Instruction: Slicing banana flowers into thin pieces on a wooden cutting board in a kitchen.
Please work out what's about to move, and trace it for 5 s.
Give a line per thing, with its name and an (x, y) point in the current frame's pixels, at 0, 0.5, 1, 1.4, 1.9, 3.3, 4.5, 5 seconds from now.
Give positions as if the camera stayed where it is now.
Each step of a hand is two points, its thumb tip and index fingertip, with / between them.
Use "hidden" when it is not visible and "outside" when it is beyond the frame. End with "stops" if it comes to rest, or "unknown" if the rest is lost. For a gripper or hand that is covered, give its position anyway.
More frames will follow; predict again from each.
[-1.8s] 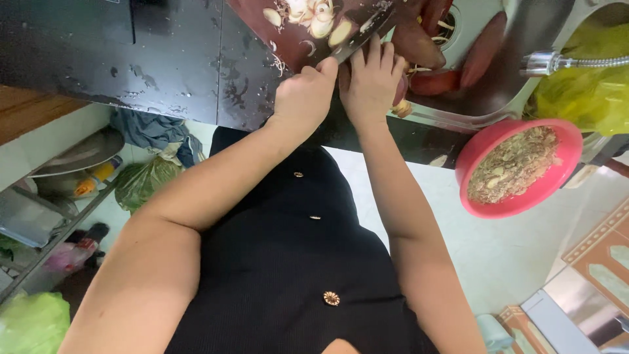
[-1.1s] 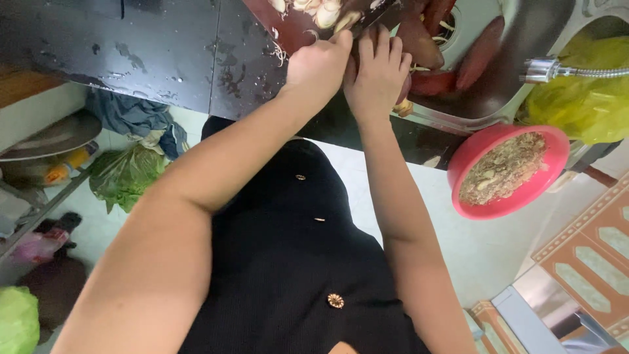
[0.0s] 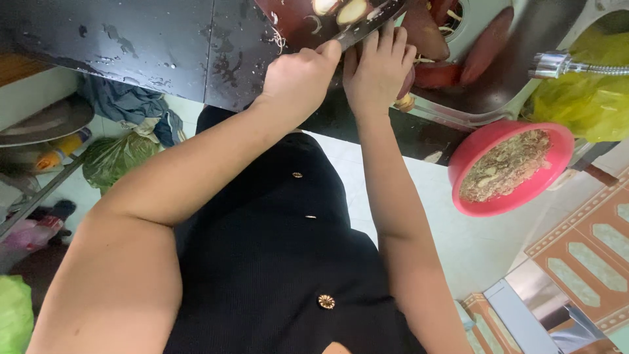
kitchen knife: (362, 28) (360, 21) (358, 10) (329, 14) (359, 29) (372, 14) (328, 21) (351, 34)
purple banana flower: (385, 57) (384, 57) (380, 52) (374, 49) (377, 56) stops
left hand: (318, 64)/(319, 54) (326, 51)/(326, 43) (335, 36)/(333, 28) (298, 50)/(305, 34) (317, 66)/(317, 56) (339, 48)/(338, 36) (302, 53)/(304, 39) (316, 71)/(315, 60)

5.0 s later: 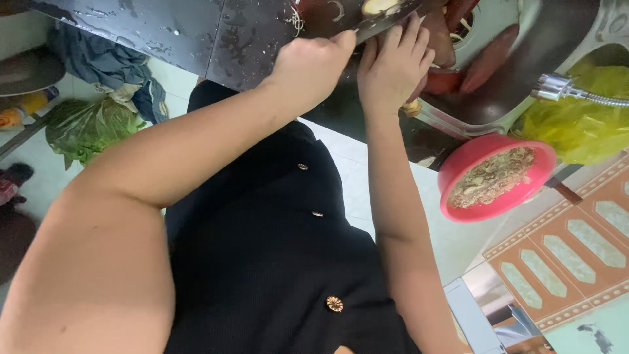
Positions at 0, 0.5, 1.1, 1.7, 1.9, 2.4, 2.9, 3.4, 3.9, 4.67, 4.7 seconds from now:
kitchen knife: (378, 24) (376, 13) (367, 3) (381, 26) (380, 13) (383, 27) (385, 22) (380, 19) (377, 8) (387, 28) (387, 28)
left hand: (334, 56)/(336, 45) (343, 41)/(343, 34) (339, 31)/(343, 15) (336, 57)/(339, 48) (349, 40)/(351, 31) (342, 61)/(343, 52) (346, 51)/(347, 42) (347, 44)/(349, 37) (352, 26)/(348, 20) (342, 58)/(340, 46) (342, 57)/(339, 46)

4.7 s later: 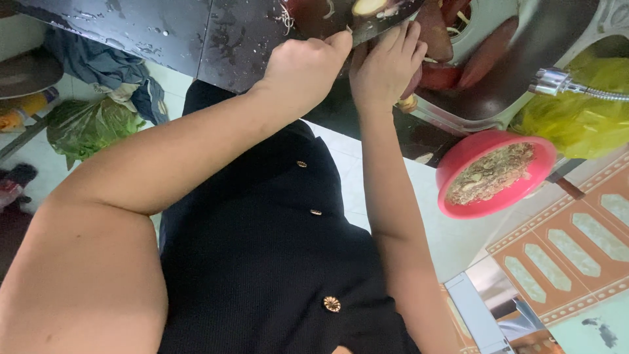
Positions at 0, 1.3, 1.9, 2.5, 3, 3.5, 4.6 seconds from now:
kitchen knife: (378, 26) (379, 11) (379, 20) (379, 30) (393, 21) (391, 14) (345, 10)
left hand: (334, 55)/(330, 44) (351, 34)/(347, 26) (312, 35)/(322, 2) (329, 61)/(332, 47) (354, 47)/(353, 34) (358, 36)/(356, 28) (313, 41)/(319, 25)

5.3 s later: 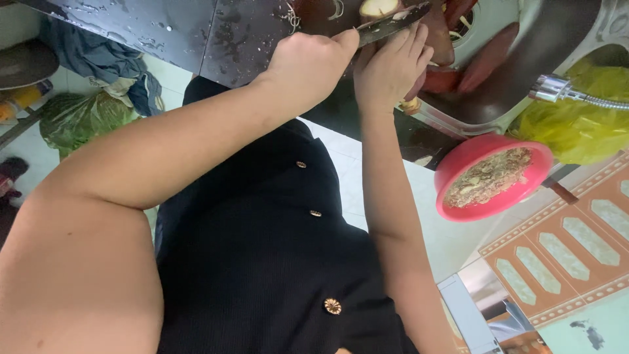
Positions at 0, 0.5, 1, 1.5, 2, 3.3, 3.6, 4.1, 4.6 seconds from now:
kitchen knife: (383, 27) (389, 25) (387, 16) (382, 9) hidden (391, 26) (386, 31) (388, 27) (390, 18)
left hand: (337, 57)/(337, 47) (349, 53)/(346, 45) (355, 45)/(350, 36) (355, 32)/(351, 22) (314, 32)/(325, 3) (350, 55)/(351, 43) (337, 60)/(340, 49) (345, 55)/(345, 45) (360, 39)/(357, 31)

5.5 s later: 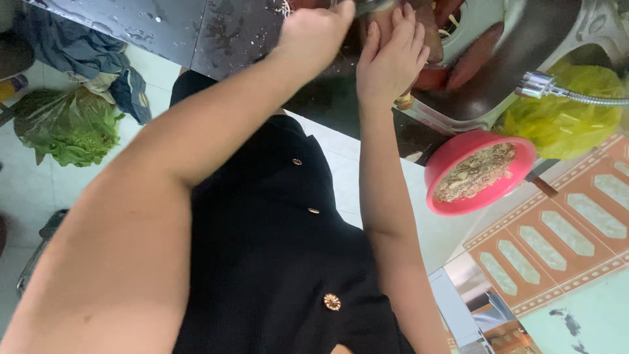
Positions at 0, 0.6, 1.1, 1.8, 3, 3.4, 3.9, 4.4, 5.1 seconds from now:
kitchen knife: (367, 6) (380, 24) (391, 19) (386, 6) (378, 28) (398, 21) (400, 15) (384, 20) (382, 14)
left hand: (337, 22)/(338, 11) (329, 55)/(332, 44) (348, 49)/(348, 37) (351, 30)/(350, 15) (326, 59)/(329, 48) (352, 48)/(354, 31) (362, 42)/(361, 27) (346, 45)/(344, 33) (347, 38)/(346, 25)
right hand: (375, 26)/(398, 9) (374, 34)/(403, 20) (371, 34)/(397, 25) (375, 28)/(398, 12) (375, 35)/(406, 19) (373, 32)/(406, 23) (374, 30)/(401, 25) (376, 32)/(400, 22) (379, 27)/(398, 16)

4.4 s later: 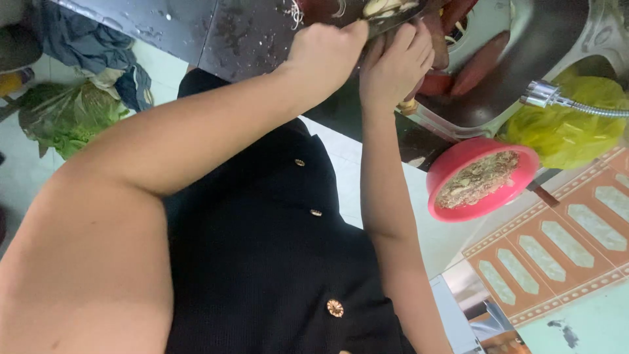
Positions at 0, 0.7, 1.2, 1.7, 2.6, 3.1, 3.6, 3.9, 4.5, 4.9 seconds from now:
kitchen knife: (389, 22) (387, 16) (375, 13) (380, 17) (392, 27) (395, 27) (398, 10) (365, 11) (381, 22) (388, 29)
left hand: (350, 45)/(349, 33) (351, 38)/(351, 26) (351, 29)/(353, 19) unknown

